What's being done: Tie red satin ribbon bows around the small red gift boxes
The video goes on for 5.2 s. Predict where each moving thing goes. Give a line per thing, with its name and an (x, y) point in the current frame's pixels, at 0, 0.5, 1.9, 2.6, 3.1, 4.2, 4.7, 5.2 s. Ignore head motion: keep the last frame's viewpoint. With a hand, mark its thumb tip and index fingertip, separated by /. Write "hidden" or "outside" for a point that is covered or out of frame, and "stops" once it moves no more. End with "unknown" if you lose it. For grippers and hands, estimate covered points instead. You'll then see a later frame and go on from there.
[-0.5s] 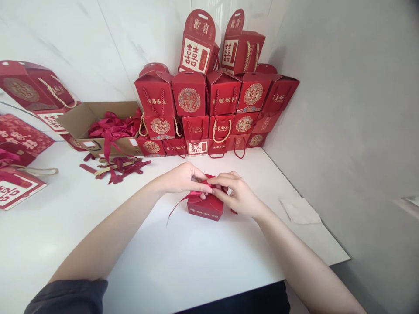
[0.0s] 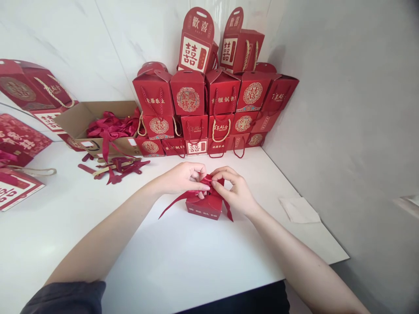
left hand: (210, 189)/(203, 183) (186, 189)/(182, 182) (207, 182)/(208, 184) (208, 193)/(210, 191) (207, 185)/(199, 182) (202, 189)/(206, 182) (200, 184)/(203, 185) (201, 185)/(204, 187)
right hand: (213, 182)/(211, 185) (230, 179)/(234, 185) (226, 189)/(228, 194) (209, 188)/(201, 184) (215, 177)/(215, 181) (209, 187)/(206, 187) (213, 177)/(208, 179) (209, 189)/(203, 185)

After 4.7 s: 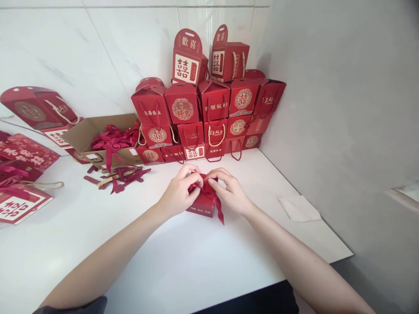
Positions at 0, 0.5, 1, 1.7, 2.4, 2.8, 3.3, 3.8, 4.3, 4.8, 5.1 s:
left hand: (198, 188)/(201, 189) (199, 189)/(202, 191) (199, 189)/(201, 190) (199, 192)/(191, 192) (190, 189)/(186, 193) (188, 192)/(201, 201) (181, 186)/(196, 192) (191, 185)/(195, 187) (199, 189)/(194, 194) (206, 199)/(193, 191) (206, 200)/(193, 191)
right hand: (210, 181)/(205, 183) (207, 192)/(201, 189) (212, 188)/(207, 189) (207, 188)/(210, 193) (218, 185)/(223, 192) (218, 178)/(219, 183) (216, 186)/(216, 184) (220, 187)/(211, 185) (221, 186)/(213, 188) (213, 185)/(217, 190) (213, 185)/(216, 194)

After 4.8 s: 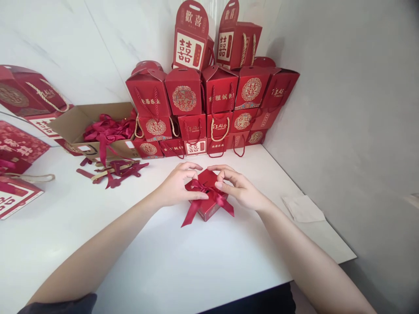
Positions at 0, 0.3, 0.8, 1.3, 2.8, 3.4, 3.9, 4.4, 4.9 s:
left hand: (208, 198)/(194, 189) (208, 199)/(194, 189) (197, 185)/(187, 191) (201, 196)/(188, 192) (198, 180)/(188, 190) (201, 180)/(193, 191) (203, 195)/(190, 191) (203, 197)/(185, 189) (199, 191)/(187, 188)
right hand: (217, 184)/(221, 189) (217, 183)/(219, 193) (219, 179)/(217, 191) (224, 180)/(220, 179) (216, 193)/(220, 190) (234, 181)/(232, 192) (240, 169)/(232, 170) (219, 181)/(223, 188) (219, 182)/(224, 189)

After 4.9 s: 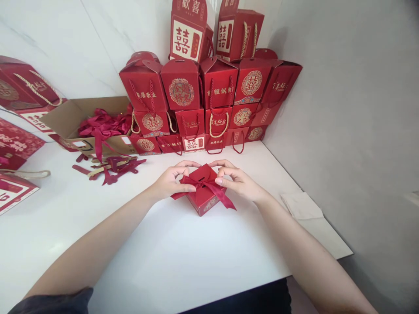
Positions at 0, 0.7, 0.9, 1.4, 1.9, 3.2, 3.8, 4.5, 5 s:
small red gift box: (204, 190) (202, 191) (200, 193) (195, 188) (193, 189) (192, 192) (190, 202) (87, 217) outside
red satin ribbon: (202, 182) (200, 183) (197, 184) (193, 182) (192, 184) (191, 184) (193, 201) (50, 219) outside
left hand: (196, 188)/(184, 185) (190, 174)/(185, 185) (191, 173)/(181, 184) (189, 178)/(176, 192) (193, 184)/(170, 186) (185, 178)/(168, 185) (194, 223)/(207, 187) unknown
right hand: (217, 179)/(221, 187) (224, 178)/(226, 201) (220, 206)/(222, 216) (207, 199)/(207, 197) (204, 210)/(192, 209) (226, 180)/(227, 186) (215, 177)/(215, 192) (213, 189)/(216, 198) (214, 187)/(218, 195)

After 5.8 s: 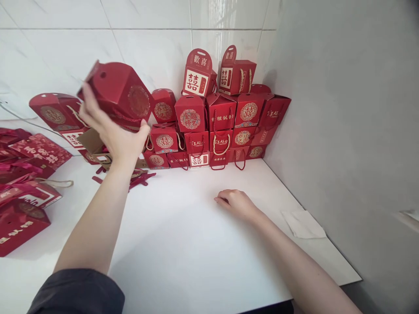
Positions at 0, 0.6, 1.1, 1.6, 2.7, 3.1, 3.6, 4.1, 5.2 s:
red gift box with red cord handles: (119, 94) (203, 187) (207, 192) (207, 193) (202, 189) (206, 194) stops
red satin ribbon: (119, 158) (119, 158) (119, 158) (119, 158) (119, 158) (119, 158) (119, 158) (117, 154) (213, 193)
left hand: (146, 122)/(89, 84) (194, 203)/(196, 193) (197, 205)/(203, 196) (198, 204)/(199, 187) (199, 204)/(193, 182) (201, 215)/(197, 183) (153, 169)/(155, 166) (114, 144)/(115, 135) (214, 209)/(213, 213)
right hand: (219, 198)/(221, 206) (222, 198)/(223, 200) (213, 208)/(210, 203) (211, 209)/(207, 194) (213, 204)/(208, 195) (215, 198)/(209, 184) (215, 198)/(210, 187) (217, 197)/(211, 189) (237, 134)/(227, 139)

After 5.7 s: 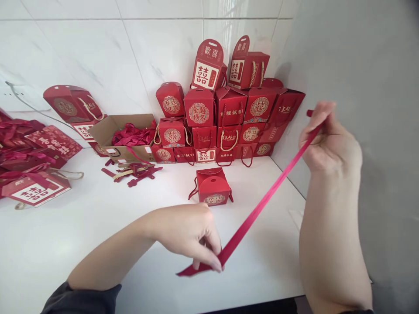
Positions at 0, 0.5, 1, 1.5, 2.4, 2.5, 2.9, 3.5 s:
red gift box with red cord handles: (213, 187) (213, 187) (212, 185) (205, 185) stops
red satin ribbon: (265, 201) (295, 165) (255, 175) (239, 190) (228, 193) (229, 193) (232, 194) (232, 194)
left hand: (221, 269)/(211, 279) (215, 205)/(209, 204) (210, 181)/(209, 176) (205, 181)/(207, 175) (202, 181)/(209, 176) (203, 181)/(209, 176) (203, 181)/(210, 175) (207, 177)/(211, 176)
right hand: (304, 127)/(323, 113) (348, 108)/(359, 85) (238, 155)/(230, 148) (232, 179)/(223, 186) (224, 181)/(217, 188) stops

